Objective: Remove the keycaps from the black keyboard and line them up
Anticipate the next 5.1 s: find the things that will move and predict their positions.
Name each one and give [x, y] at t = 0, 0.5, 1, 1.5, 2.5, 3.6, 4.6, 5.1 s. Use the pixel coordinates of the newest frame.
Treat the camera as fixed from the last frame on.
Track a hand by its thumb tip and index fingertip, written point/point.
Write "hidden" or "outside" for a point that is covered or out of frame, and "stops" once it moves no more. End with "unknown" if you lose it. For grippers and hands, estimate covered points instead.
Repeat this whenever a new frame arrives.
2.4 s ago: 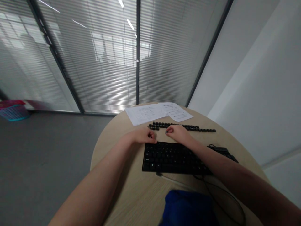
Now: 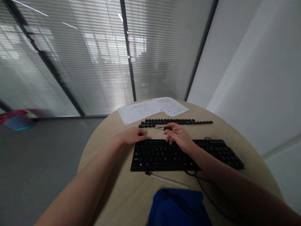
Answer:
wire keycap puller: [167, 129] [168, 133] [165, 139] [163, 140] stops
left hand: [149, 138]/[141, 141] [151, 138]/[143, 141] [157, 138]/[150, 142] stops
right hand: [165, 130]/[165, 127] [167, 126]/[167, 131] [162, 136]/[163, 139] [161, 136]/[162, 140] [157, 145]/[160, 146] [161, 138]/[163, 141] stops

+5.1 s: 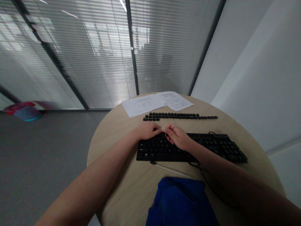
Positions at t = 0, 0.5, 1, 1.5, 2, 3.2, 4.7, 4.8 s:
wire keycap puller: [167, 133] [167, 133] [168, 133] [168, 133] [167, 134] [168, 134] [177, 124] [177, 124]
left hand: [163, 131]/[156, 135] [163, 131]/[156, 135] [163, 131]/[156, 135] [163, 131]/[156, 135] [163, 131]/[156, 135] [163, 131]/[156, 134] [165, 133]/[168, 130] [165, 134]/[168, 132]
right hand: [165, 130]/[166, 134] [165, 128]/[167, 133] [166, 129]/[167, 134] [167, 130]/[167, 134] [165, 131]/[166, 135] [164, 136]/[165, 138] [179, 115]/[176, 122] [179, 115]/[176, 122]

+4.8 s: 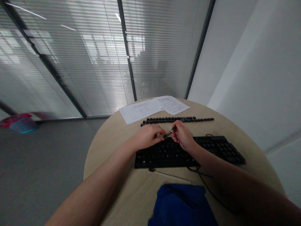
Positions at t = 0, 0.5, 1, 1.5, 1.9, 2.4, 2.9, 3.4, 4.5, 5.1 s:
wire keycap puller: [174, 129] [179, 129] [177, 129] [173, 133] [171, 135] [168, 126] hidden hidden [174, 128] [170, 133]
black keycap: [165, 136] [161, 132] [155, 125] [161, 131] [161, 133] [161, 127] [159, 125] stops
left hand: [163, 139]/[166, 137] [160, 136]/[160, 133] [152, 128]/[153, 127] [159, 134]/[161, 132] [154, 135]/[159, 128] [146, 139]/[142, 139] [145, 141]/[140, 140] [145, 142]/[140, 140] [149, 133]/[142, 138] [158, 136]/[152, 139]
right hand: [175, 120]/[173, 127] [179, 122]/[177, 128] [172, 126]/[168, 125] [165, 133]/[162, 132] [163, 136]/[163, 133] [162, 129]/[162, 128] [160, 126]/[161, 123] [160, 125]/[159, 124] [171, 121]/[171, 127] [166, 129]/[167, 134]

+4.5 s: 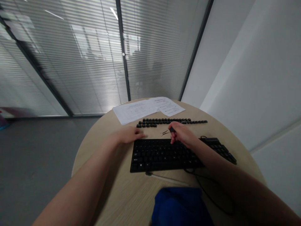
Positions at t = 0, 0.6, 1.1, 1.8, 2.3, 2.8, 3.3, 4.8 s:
wire keycap puller: [172, 130] [168, 135] [166, 139] [166, 140] [166, 141] [168, 139] [170, 135] [180, 130]
black keycap: hidden hidden hidden hidden hidden hidden [164, 141] [162, 132]
left hand: [145, 135]/[138, 140] [155, 138]/[148, 141] [157, 140]/[151, 142] [157, 140]/[151, 142] [157, 139]/[150, 142] [157, 139]/[150, 142] [156, 137]/[156, 136] [158, 134]/[160, 133]
right hand: [170, 122]/[169, 129] [164, 131]/[165, 136] [163, 134]/[165, 140] [161, 143]/[163, 146] [160, 145]/[162, 147] [163, 141]/[165, 145] [170, 127]/[169, 134] [178, 129]/[173, 129]

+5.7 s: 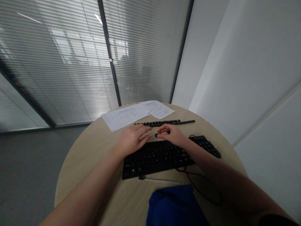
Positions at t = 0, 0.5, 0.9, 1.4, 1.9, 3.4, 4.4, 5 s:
wire keycap puller: [166, 132] hidden hidden hidden hidden [160, 142] [160, 144] [161, 141]
black keycap: [157, 135] [151, 133] [150, 130] stops
left hand: [148, 135]/[150, 130] [138, 143]/[133, 146] [137, 144]/[131, 146] [139, 143]/[132, 145] [137, 144]/[132, 145] [143, 142]/[135, 147] stops
right hand: [157, 137]/[157, 134] [153, 133]/[152, 133] [152, 132]/[151, 131] [151, 131]/[150, 130] [154, 121]/[154, 123] [158, 137]/[160, 143] [155, 148]/[158, 150] [157, 144]/[159, 147]

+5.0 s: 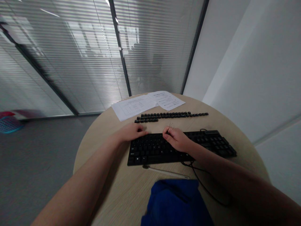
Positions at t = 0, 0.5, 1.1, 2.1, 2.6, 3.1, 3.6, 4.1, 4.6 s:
wire keycap puller: [167, 132] [167, 133] [168, 131] [172, 128] [174, 125] [169, 130] [168, 130] [171, 127] hidden
black keycap: hidden hidden hidden [160, 135] [157, 129] [159, 130] [159, 129] [165, 128] [161, 121]
left hand: [148, 133]/[141, 136] [149, 133]/[140, 137] [150, 136]/[142, 136] [158, 137]/[161, 136] [154, 131]/[155, 130] [156, 132]/[157, 130] [157, 131]/[159, 130] [143, 130]/[142, 132] [142, 132]/[136, 135]
right hand: [162, 135]/[164, 138] [162, 136]/[164, 139] [166, 129]/[167, 133] [170, 119]/[169, 127] [173, 122]/[167, 123] [162, 131]/[161, 129] [161, 132]/[160, 129] [166, 131]/[165, 128] [161, 123]/[161, 120]

